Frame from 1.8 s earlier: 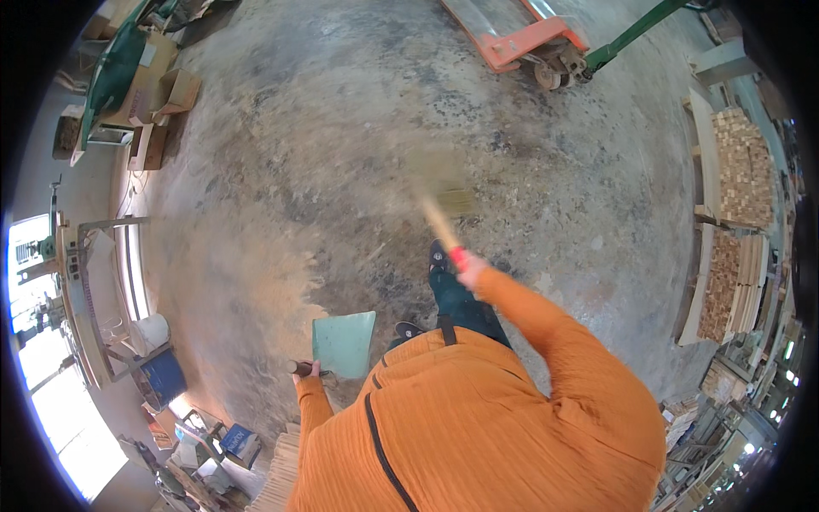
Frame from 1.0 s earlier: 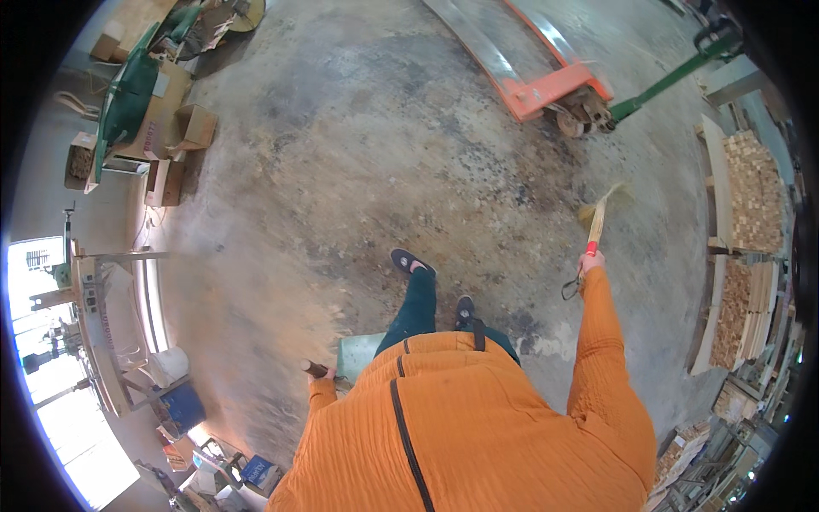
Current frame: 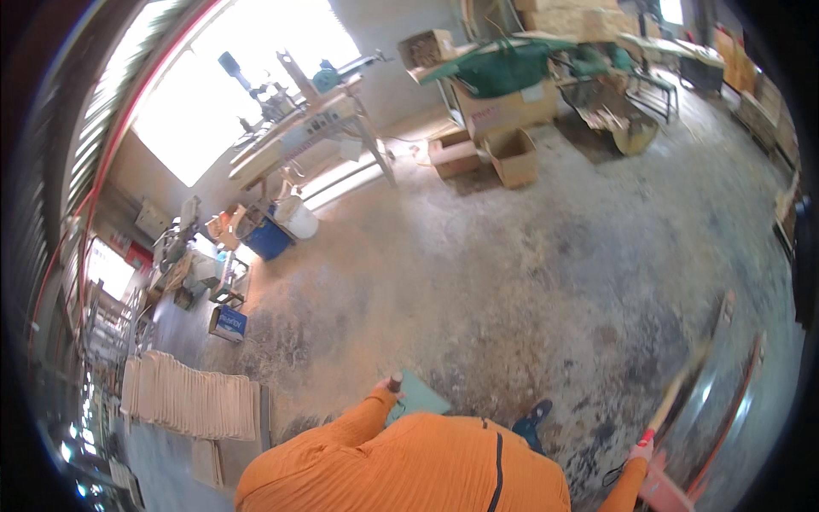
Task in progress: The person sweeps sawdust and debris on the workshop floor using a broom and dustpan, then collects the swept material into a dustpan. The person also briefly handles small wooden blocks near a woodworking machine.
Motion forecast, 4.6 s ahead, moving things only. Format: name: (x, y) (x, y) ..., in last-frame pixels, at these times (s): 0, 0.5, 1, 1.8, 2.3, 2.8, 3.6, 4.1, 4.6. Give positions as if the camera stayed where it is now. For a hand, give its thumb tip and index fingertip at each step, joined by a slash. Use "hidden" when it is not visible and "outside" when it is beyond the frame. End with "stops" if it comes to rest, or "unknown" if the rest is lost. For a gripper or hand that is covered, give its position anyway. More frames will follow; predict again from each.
straw broom with red grip: (669, 399) (517, 325) (668, 285) (586, 210) (658, 211) (571, 167) (541, 141) (591, 113) (514, 101)
green long-handled dustpan: (417, 398) (446, 385) (474, 314) (500, 269) (533, 230) (546, 193) (504, 154) (508, 136) (510, 122)
left hand: (414, 391)/(405, 378) (438, 380)/(422, 374) (467, 308)/(456, 303) (485, 266)/(475, 261) (520, 223)/(512, 220) (531, 187)/(521, 185) (499, 152)/(493, 152) (501, 135)/(495, 133) (499, 116)/(494, 117)
right hand: (637, 445)/(651, 432) (552, 378)/(550, 367) (661, 330)/(668, 311) (644, 268)/(637, 252) (652, 232)/(656, 233) (624, 200)/(614, 193) (596, 157)/(589, 154) (591, 122)/(591, 124) (545, 96)/(535, 97)

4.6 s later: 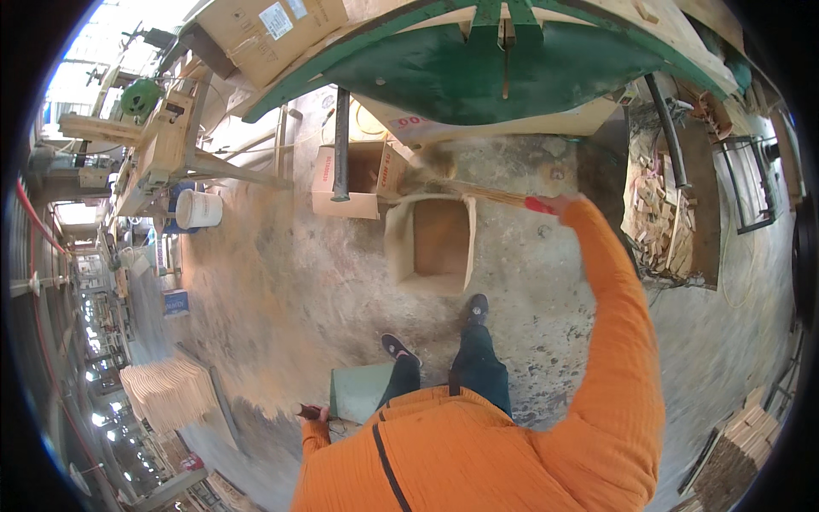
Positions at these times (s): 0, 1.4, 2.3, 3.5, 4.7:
straw broom with red grip: (473, 189) (520, 355) (377, 280) (254, 162) (286, 165)
green long-handled dustpan: (358, 390) (328, 385) (309, 383) (231, 295) (230, 260)
left hand: (328, 401)/(319, 402) (316, 397)/(309, 397) (295, 388)/(291, 389) (225, 307)/(223, 310) (214, 276)/(212, 278)
right hand: (561, 217)/(536, 197) (521, 384)/(524, 383) (405, 329)/(408, 315) (275, 226)/(290, 201) (293, 200)/(303, 186)

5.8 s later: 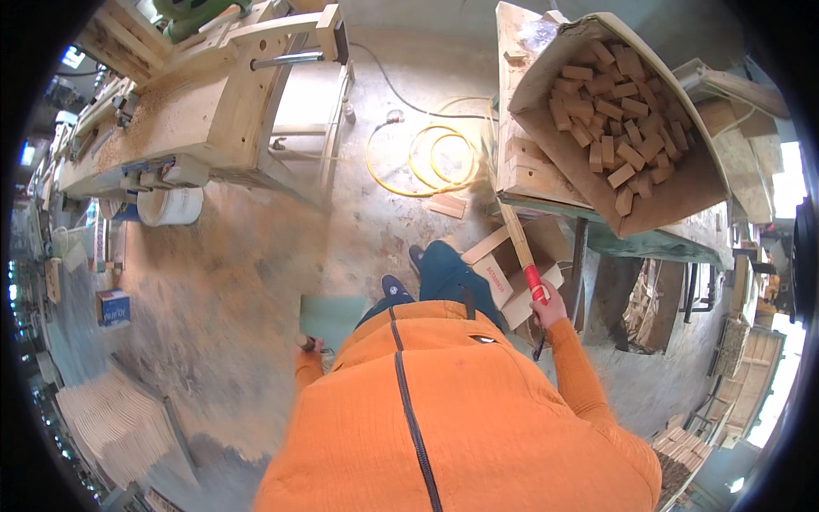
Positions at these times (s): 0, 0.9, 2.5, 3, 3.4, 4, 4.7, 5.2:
straw broom with red grip: (514, 233) (511, 224) (503, 209) (445, 217) (432, 249) (421, 288) (468, 311) (372, 353)
green long-handled dustpan: (330, 320) (340, 302) (368, 373) (385, 405) (378, 391) (389, 404) (367, 431) (369, 460)
left hand: (322, 337)/(314, 338) (332, 309)/(324, 309) (364, 395)/(355, 395) (371, 429)/(363, 430) (373, 414)/(366, 415) (376, 427)/(368, 429) (358, 453)/(352, 454) (366, 466)/(359, 467)
right hand: (533, 307)/(541, 280) (534, 289)/(540, 270) (506, 241)/(510, 227) (476, 271)/(473, 263) (535, 301)/(521, 283) (454, 335)/(451, 325) (476, 358)/(477, 338) (470, 390)/(458, 372)

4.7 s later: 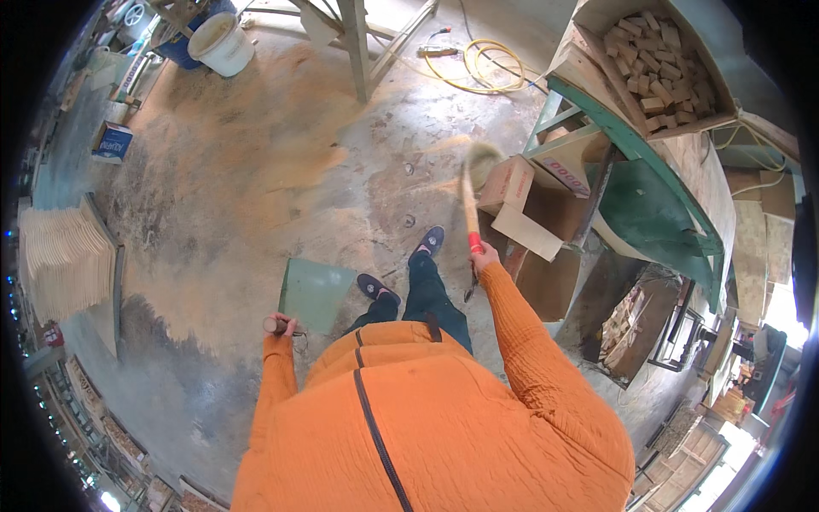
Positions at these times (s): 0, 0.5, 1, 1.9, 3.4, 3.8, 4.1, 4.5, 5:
straw broom with red grip: (471, 202) (364, 194) (434, 153) (482, 130) (407, 162) (438, 193) (460, 211) (482, 221) (505, 232)
green long-handled dustpan: (315, 294) (306, 339) (322, 313) (301, 239) (288, 198) (299, 173) (302, 165) (300, 154) (300, 154)
left hand: (294, 318)/(286, 318) (294, 347)/(285, 345) (304, 322)/(295, 323) (276, 218)/(266, 216) (267, 173)/(257, 169) (278, 173)/(270, 164) (292, 176)/(290, 177) (310, 128)/(304, 130) (412, 76)/(409, 76)
right hand: (464, 256)/(469, 238) (452, 276)/(446, 249) (447, 206)/(445, 187) (465, 174)/(468, 165) (475, 240)/(475, 215) (489, 225)/(492, 218) (504, 255)/(503, 253) (505, 268)/(501, 269) (514, 211)/(507, 206)

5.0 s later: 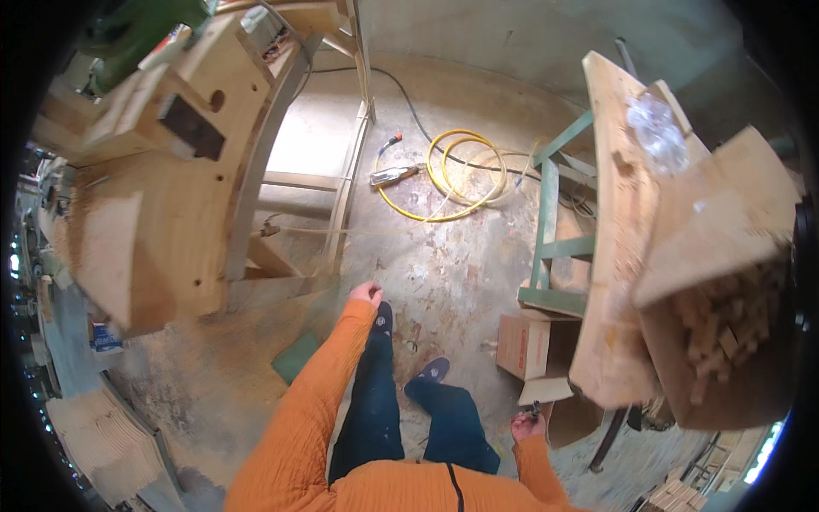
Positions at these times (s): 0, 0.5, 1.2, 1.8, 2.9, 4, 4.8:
straw broom with red grip: (535, 412) (540, 422) (560, 442) (570, 428) (468, 423) (468, 423) hidden
clear plastic bottle with nozzle: (393, 175) (393, 175) (396, 175) (374, 175) (444, 302) outside outside
left hand: (383, 291)/(379, 286) (400, 196)/(397, 189) (404, 176)/(402, 166) (386, 183)/(379, 175) (453, 314)/(456, 287) outside/(603, 509) outside/(663, 510)
right hand: (541, 410)/(533, 412) (574, 374)/(567, 370) (548, 420)/(548, 428) (545, 395)/(548, 399) (474, 423)/(481, 422) outside outside

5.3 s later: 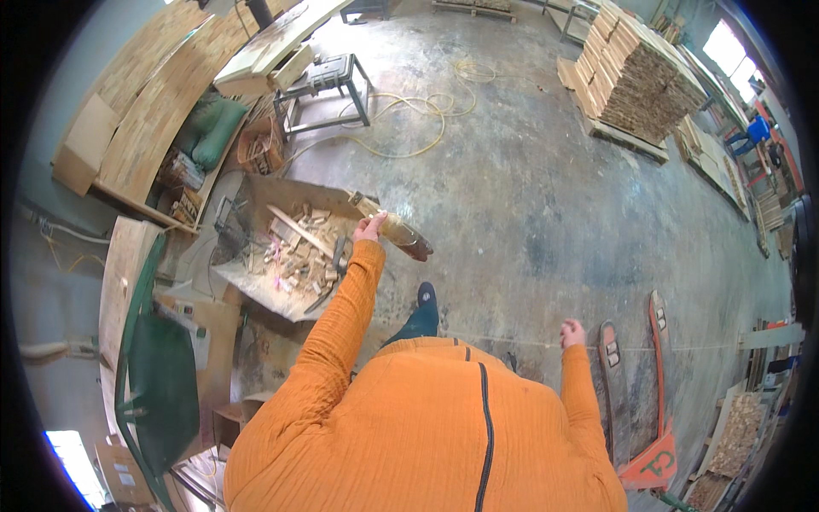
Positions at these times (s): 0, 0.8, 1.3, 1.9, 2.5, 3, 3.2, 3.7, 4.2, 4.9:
clear plastic bottle with nozzle: (399, 233) (425, 63) (423, 38) (419, 8) (393, 0) outside outside (321, 3) (293, 6) outside
left hand: (390, 209)/(385, 215) (423, 52)/(416, 54) (419, 30)/(410, 34) (419, 3)/(412, 7) outside/(387, 0) outside outside (317, 2)/(314, 5) (293, 6)/(290, 8) outside
right hand: (564, 329)/(566, 323) (575, 172)/(577, 175) (544, 105)/(546, 108) (530, 51)/(530, 52) (473, 18)/(473, 20) (442, 11)/(444, 13) (425, 2)/(426, 4) outside outside (318, 2)/(318, 4)

